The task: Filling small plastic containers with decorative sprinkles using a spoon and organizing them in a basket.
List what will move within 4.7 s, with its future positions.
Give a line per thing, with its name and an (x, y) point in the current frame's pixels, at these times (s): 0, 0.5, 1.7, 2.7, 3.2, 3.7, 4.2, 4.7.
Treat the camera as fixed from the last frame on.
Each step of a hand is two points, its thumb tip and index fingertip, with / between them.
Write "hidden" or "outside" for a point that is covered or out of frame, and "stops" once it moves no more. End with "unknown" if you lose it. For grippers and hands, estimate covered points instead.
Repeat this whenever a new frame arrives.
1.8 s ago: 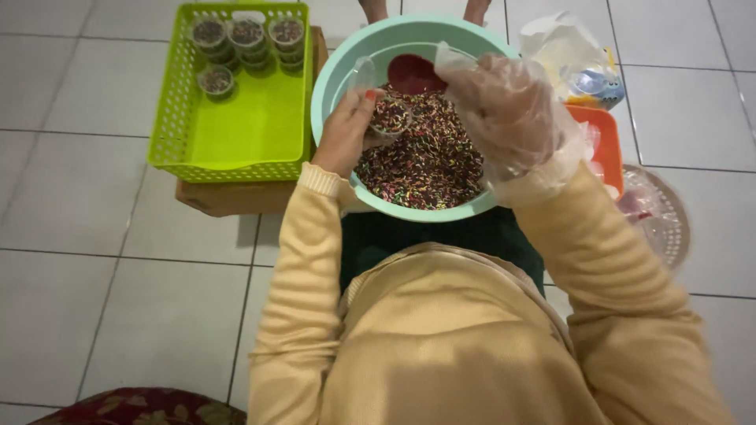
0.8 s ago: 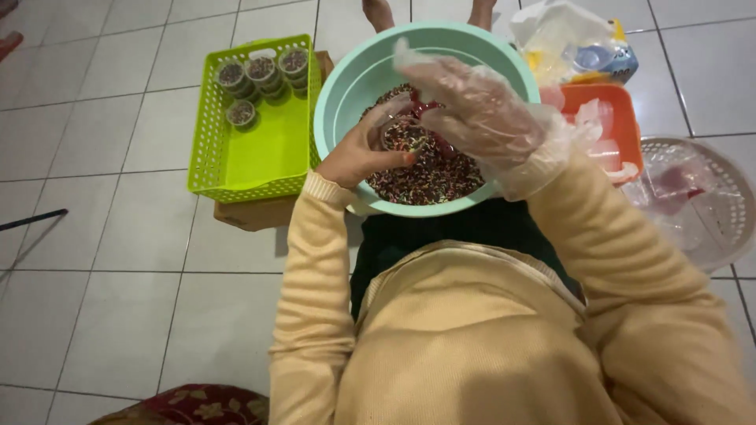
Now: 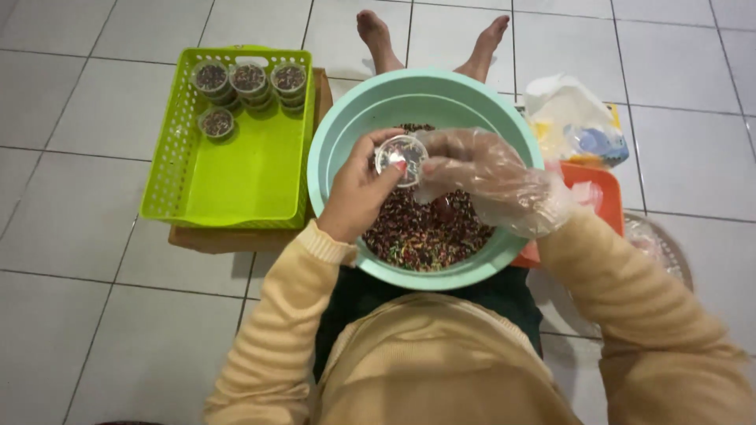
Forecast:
small clear lidded cup: (400, 161) (404, 149) (420, 173) (418, 182) (419, 163) (420, 172) (423, 162) (421, 178)
left hand: (400, 169)/(398, 132) (400, 152)/(398, 127) (421, 172)/(418, 152) (418, 171)/(409, 155) (413, 178)/(403, 153) (403, 171)/(407, 158) (411, 168)/(411, 144) (407, 175)/(397, 148)
right hand: (422, 171)/(408, 161) (410, 153)/(401, 135) (431, 154)/(418, 166) (413, 153)/(408, 171) (419, 137)/(412, 151) (425, 145)/(419, 155) (427, 140)/(418, 151) (421, 148)/(410, 162)

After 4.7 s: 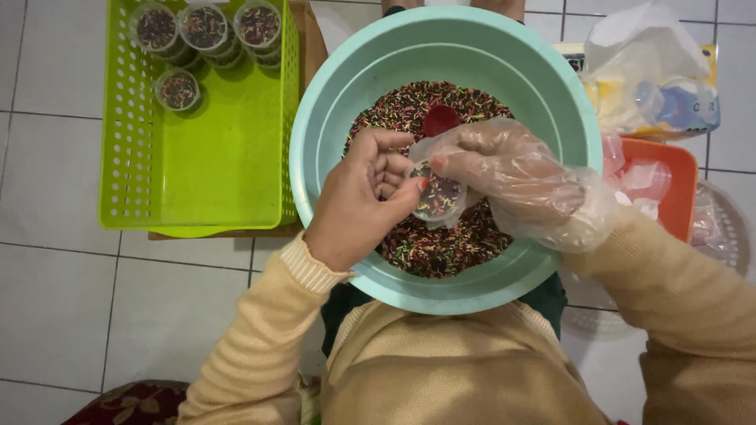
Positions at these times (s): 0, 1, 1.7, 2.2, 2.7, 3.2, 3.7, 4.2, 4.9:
small clear lidded cup: (435, 191) (436, 197) (421, 171) (403, 159) (408, 166) (410, 165) (404, 168) (412, 182) (406, 168)
left hand: (416, 183)/(403, 142) (424, 196)/(422, 173) (408, 168)/(406, 138) (391, 164)/(388, 137) (396, 174)/(397, 130) (390, 165)/(399, 131) (385, 137)/(391, 149) (406, 152)/(399, 167) (371, 149)/(404, 135)
right hand: (435, 157)/(420, 171) (424, 162)/(418, 179) (435, 163)/(412, 142) (435, 183)/(405, 139) (430, 174)/(401, 145) (429, 167)/(408, 144) (418, 165)/(401, 151) (423, 162)/(410, 166) (430, 155)/(414, 151)

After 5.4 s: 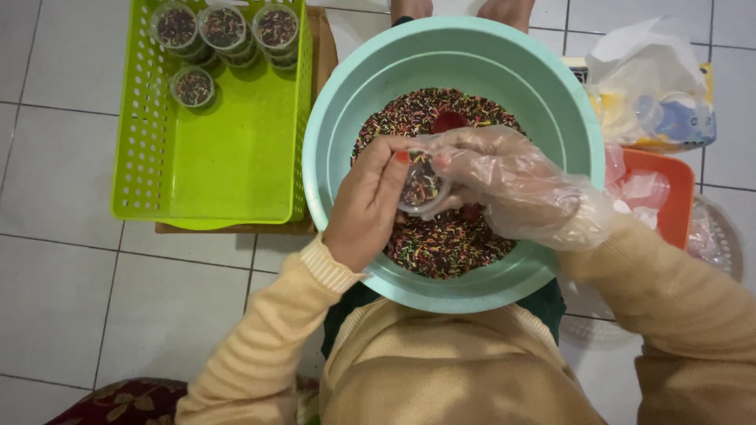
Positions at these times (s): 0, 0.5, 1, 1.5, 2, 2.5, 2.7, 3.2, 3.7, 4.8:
small clear lidded cup: (419, 181) (413, 180) (394, 177) (177, 99) (177, 87) (183, 90) (181, 88) (192, 84) stops
left hand: (403, 158)/(423, 153) (400, 151)/(406, 163) (381, 144)/(394, 158) (164, 98)/(172, 92) (173, 97)/(174, 102) (211, 106)/(189, 127) (207, 102)/(187, 128) (204, 115)/(187, 118) (293, 183)/(271, 148) (466, 292)/(477, 270)
right hand: (430, 160)/(413, 162) (432, 176)/(405, 155) (436, 195)/(403, 149) (490, 181)/(468, 136) (534, 218)/(487, 185) (510, 217)/(491, 215) (510, 221)/(489, 215) (532, 207)/(494, 191) (679, 201)/(669, 150) (679, 216)/(659, 219)

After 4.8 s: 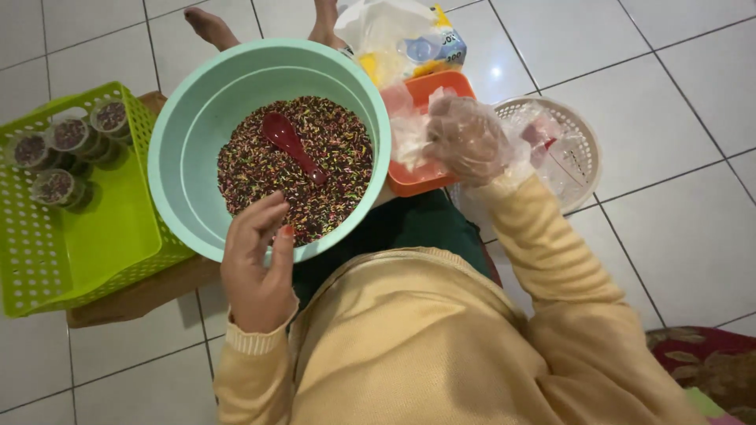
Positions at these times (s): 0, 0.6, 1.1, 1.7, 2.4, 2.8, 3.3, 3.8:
small clear lidded cup: hidden hidden hidden hidden (398, 71) (305, 134) (264, 154) (222, 178)
crumpled white tissue: (412, 138) (442, 108) (466, 89) (496, 118) (501, 121) (419, 137) (261, 179) (247, 161)
left hand: (284, 226)/(284, 205) (428, 120)/(418, 68) (446, 67)/(435, 72) (404, 115)/(402, 113) (389, 94)/(382, 46) (271, 134)/(299, 100) (242, 164)/(258, 127) (184, 164)/(216, 147)
right hand: (447, 108)/(438, 117) (457, 89)/(479, 96) (486, 60)/(480, 58) (498, 108)/(508, 100) (514, 102)/(516, 85) (426, 133)/(420, 106) (275, 160)/(233, 140) (276, 175)/(258, 169)

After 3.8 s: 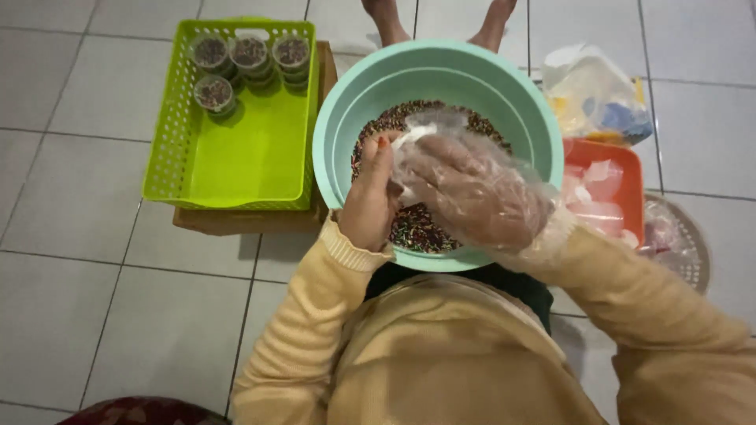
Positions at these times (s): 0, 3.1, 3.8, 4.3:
red plastic spoon: hidden (389, 114) (436, 199) (488, 138)
small clear lidded cup: (399, 163) (351, 117) (360, 140) (363, 145)
crumpled white tissue: (410, 151) hidden (596, 181) (596, 181)
left hand: (380, 138)/(403, 130) (336, 97)/(347, 93) (354, 111)/(360, 105) (353, 112)/(360, 111)
right hand: (433, 177)/(426, 166) (408, 101)/(450, 125) (466, 195)/(451, 200) (509, 168)/(522, 130)

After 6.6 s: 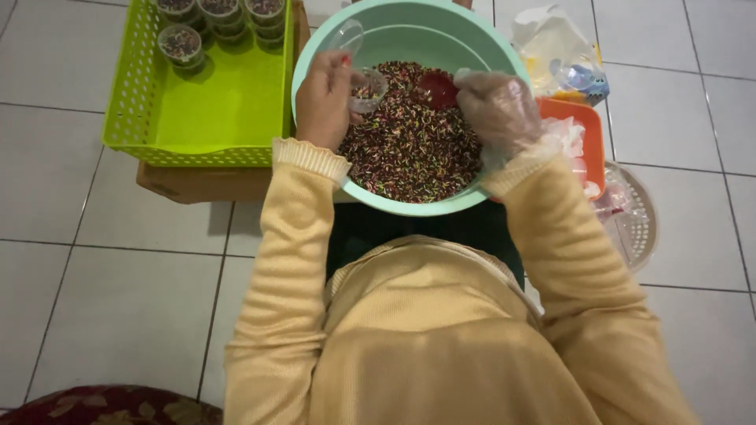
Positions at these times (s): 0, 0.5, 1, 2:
red plastic spoon: (442, 90) (396, 71) (442, 93) (454, 85)
right hand: (465, 88)/(450, 90) (431, 71)/(408, 51) (462, 86)/(451, 87) (470, 74)/(469, 77)

